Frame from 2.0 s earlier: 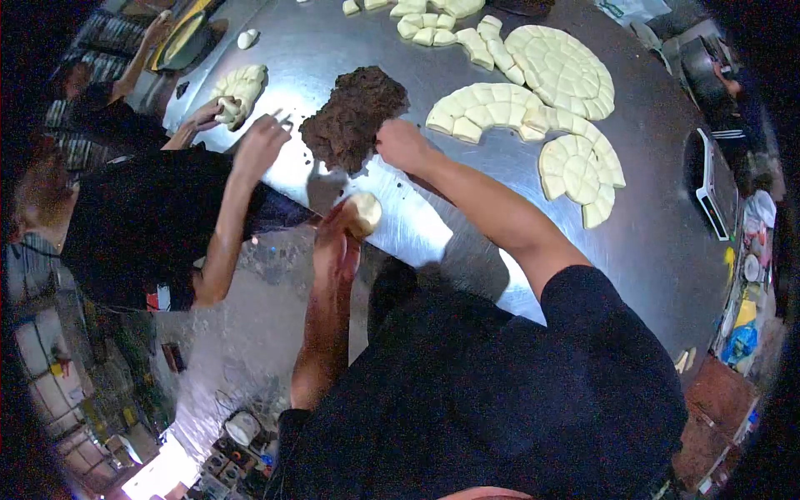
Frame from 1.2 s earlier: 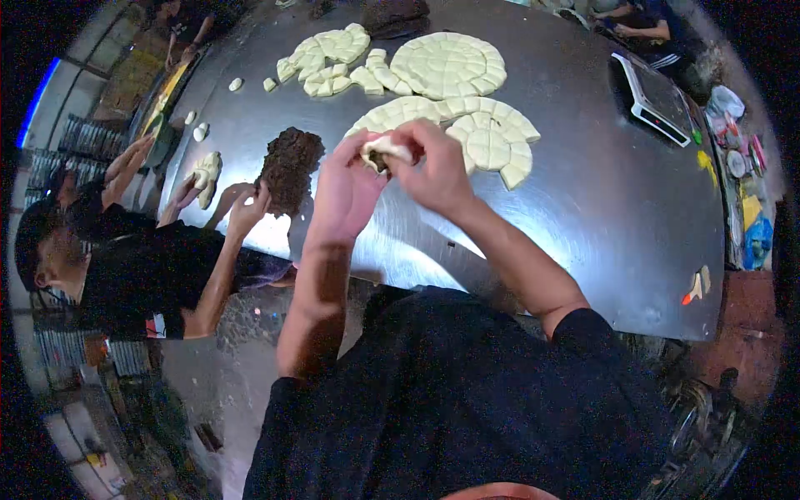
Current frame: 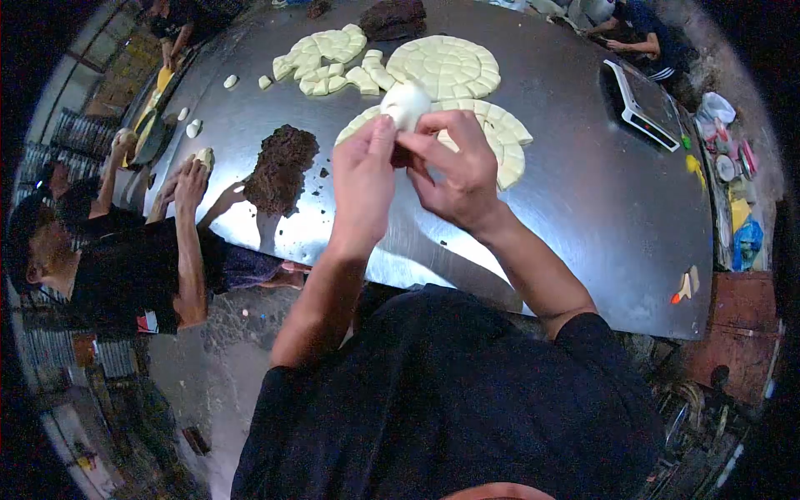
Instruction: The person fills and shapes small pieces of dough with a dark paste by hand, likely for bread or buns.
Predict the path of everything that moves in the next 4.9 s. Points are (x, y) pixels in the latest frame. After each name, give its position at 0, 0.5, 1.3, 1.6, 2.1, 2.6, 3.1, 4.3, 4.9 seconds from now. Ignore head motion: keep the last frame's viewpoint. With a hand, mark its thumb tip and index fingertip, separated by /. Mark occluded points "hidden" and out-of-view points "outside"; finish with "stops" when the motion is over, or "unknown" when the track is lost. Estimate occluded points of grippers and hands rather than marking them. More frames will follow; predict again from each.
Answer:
pale dough piece: (405, 105) (383, 206) (402, 239) (410, 252) (235, 90) stops
pale dough piece: (510, 174) (510, 174) (510, 174) (510, 174) (510, 174) (513, 167) (447, 193) (308, 259) (357, 152)
left hand: (387, 117)/(411, 117) (390, 205)/(390, 207) (345, 247)/(356, 256) (303, 281)/(326, 290) (309, 245)/(329, 258) (345, 268)/(353, 282) (450, 193)/(450, 184) (286, 252)/(295, 246) (338, 158)/(344, 150)
right hand: (412, 150)/(415, 138) (436, 217)/(434, 212) (347, 226)/(346, 199) (386, 241)/(390, 229) (286, 168)/(286, 158) (502, 191)/(508, 178) (443, 181)/(458, 185) (306, 150)/(308, 147) (352, 163)/(358, 140)

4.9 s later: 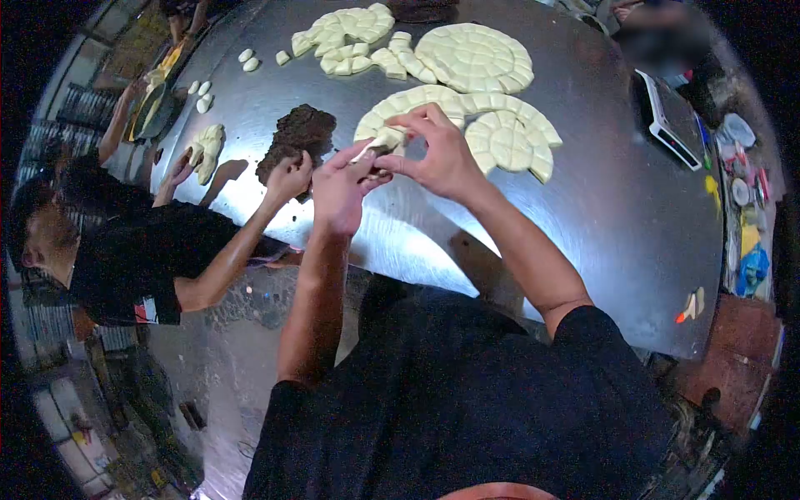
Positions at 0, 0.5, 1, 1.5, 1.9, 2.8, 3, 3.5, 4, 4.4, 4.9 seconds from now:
pale dough piece: (385, 142) (423, 119) (373, 120) (431, 131) (423, 238) (442, 249) (447, 251) (337, 156) (243, 83) stops
pale dough piece: hidden hidden hidden (544, 169) (544, 169) (544, 169) (544, 169) (544, 169) (500, 206) (425, 218) (327, 237)
left hand: (367, 151)/(374, 142) (423, 131)/(420, 106) (414, 143)/(436, 148) (434, 159)/(447, 160) (415, 242)/(419, 242) (328, 298)/(334, 290) (338, 302)/(333, 299) (344, 249)/(356, 261) (450, 216)/(450, 204) (489, 137)/(499, 168) (317, 238)/(316, 229)
right hand: (384, 159)/(392, 134) (445, 157)/(460, 145) (441, 188)/(453, 166) (454, 205)/(449, 189) (509, 265)/(505, 258) (411, 240)/(410, 229) (411, 255)/(412, 233) (432, 170)/(433, 161) (512, 194)/(514, 202) (536, 140)/(518, 161) (336, 171)/(331, 165)

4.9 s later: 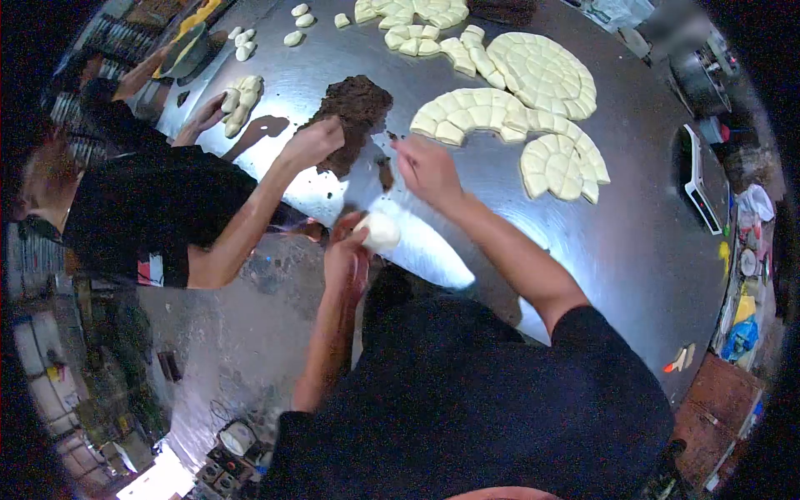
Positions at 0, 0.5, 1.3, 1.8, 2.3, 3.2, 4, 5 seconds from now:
pale dough piece: (379, 231) (357, 233) (468, 169) (509, 125) (496, 111) (456, 229) (423, 156) (271, 30)
pale dough piece: hidden hidden hidden hidden hidden hidden (568, 186) (581, 239)
left hand: (364, 228)/(363, 217) (336, 228)/(340, 217) (490, 185)/(497, 166) (561, 166)/(556, 137) (565, 154)/(581, 169) (481, 237)/(467, 240) (458, 260)/(452, 256) (529, 216)/(526, 203)
right hand: (400, 161)/(395, 152) (372, 135)/(368, 131) (513, 194)/(518, 175) (568, 207)/(595, 199) (577, 221)/(600, 219) (558, 218)/(557, 194) (436, 161)/(439, 148) (580, 222)/(573, 226)

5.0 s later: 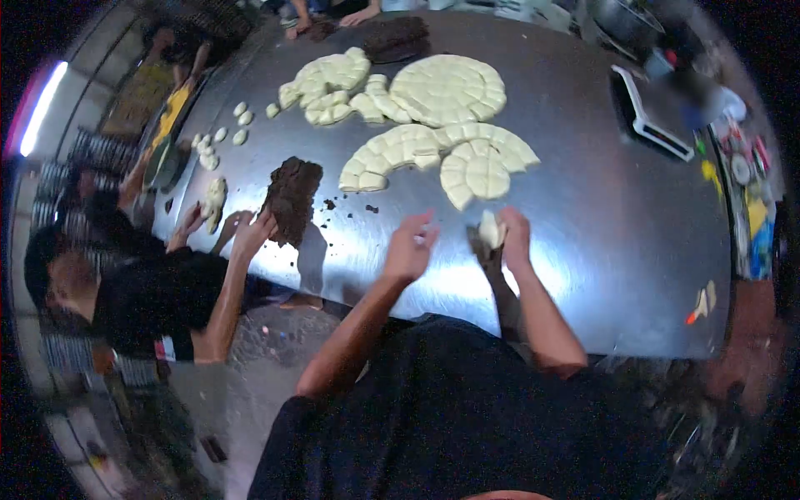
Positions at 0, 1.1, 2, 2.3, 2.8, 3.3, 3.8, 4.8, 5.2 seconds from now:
pale dough piece: (491, 229) (290, 291) (301, 217) (376, 220) (400, 190) (427, 181) (391, 258) (386, 272) (200, 175)
left hand: (435, 228)/(433, 217) (291, 297)/(299, 289) (315, 208)/(319, 200) (352, 208)/(363, 191) (392, 184)/(397, 164) (404, 177)/(428, 186) (391, 255)/(392, 254) (319, 310)/(331, 318) (374, 272)/(379, 269)
right hand: (500, 213)/(498, 220) (301, 172)/(296, 166) (350, 211)/(334, 195) (376, 231)/(379, 209) (418, 219)/(424, 210) (429, 204)/(433, 185) (505, 296)/(498, 284) (401, 273)/(404, 263) (341, 201)/(344, 184)

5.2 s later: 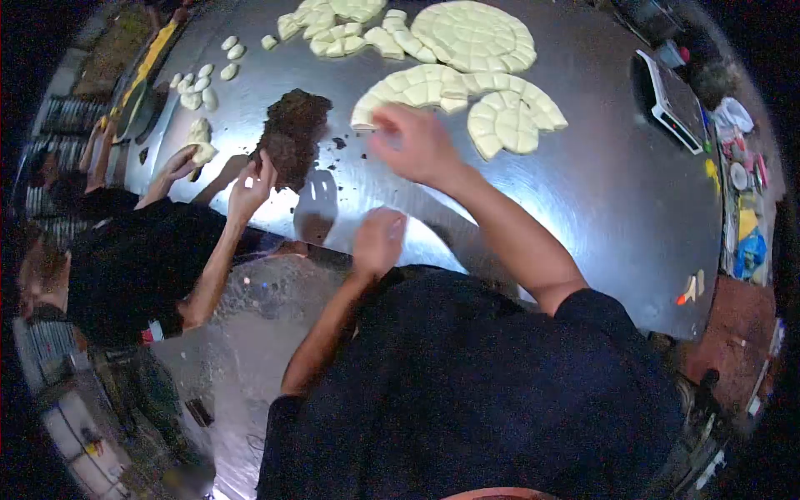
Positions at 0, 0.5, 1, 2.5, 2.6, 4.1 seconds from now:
pale dough piece: (486, 146) (495, 148) (519, 141) (350, 140) (374, 142) (502, 121)
left hand: (398, 221)/(402, 218) (343, 164)/(335, 151) (501, 133)/(500, 140) (338, 157)/(348, 143) (367, 160)/(374, 142) (491, 120)/(512, 138)
right hand: (379, 138)/(383, 118) (499, 158)/(498, 155) (534, 104)/(519, 132) (355, 162)/(362, 145) (390, 165)/(402, 147) (511, 176)/(524, 168)

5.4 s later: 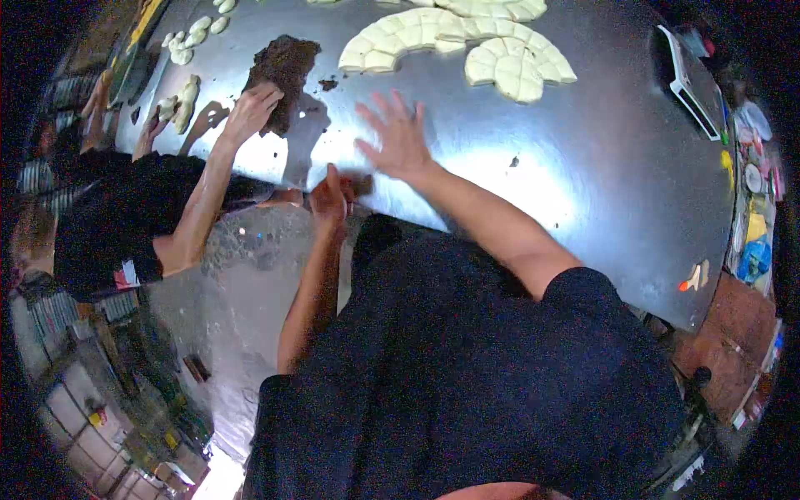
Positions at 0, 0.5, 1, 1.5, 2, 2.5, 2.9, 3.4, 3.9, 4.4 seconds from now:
pale dough piece: (480, 69) (480, 69) (477, 68) (466, 141) (482, 120) (299, 188) (295, 166) (356, 76) (488, 48) (520, 42)
left hand: (335, 167)/(354, 183) (314, 209)/(333, 224) (326, 190)/(340, 203) (459, 146)/(455, 130) (427, 25)/(471, 88) (286, 190)/(292, 180) (284, 170)/(290, 165) (344, 68)/(354, 56) (455, 28)/(463, 10) (471, 36)/(492, 39)
right hand: (368, 133)/(369, 107) (377, 145)/(391, 128) (474, 82)/(479, 69) (482, 125)/(479, 137) (522, 86)/(505, 116) (322, 55)/(314, 40) (312, 52)/(315, 51) (402, 65)/(386, 43) (503, 79)/(527, 66) (518, 87)/(541, 73)

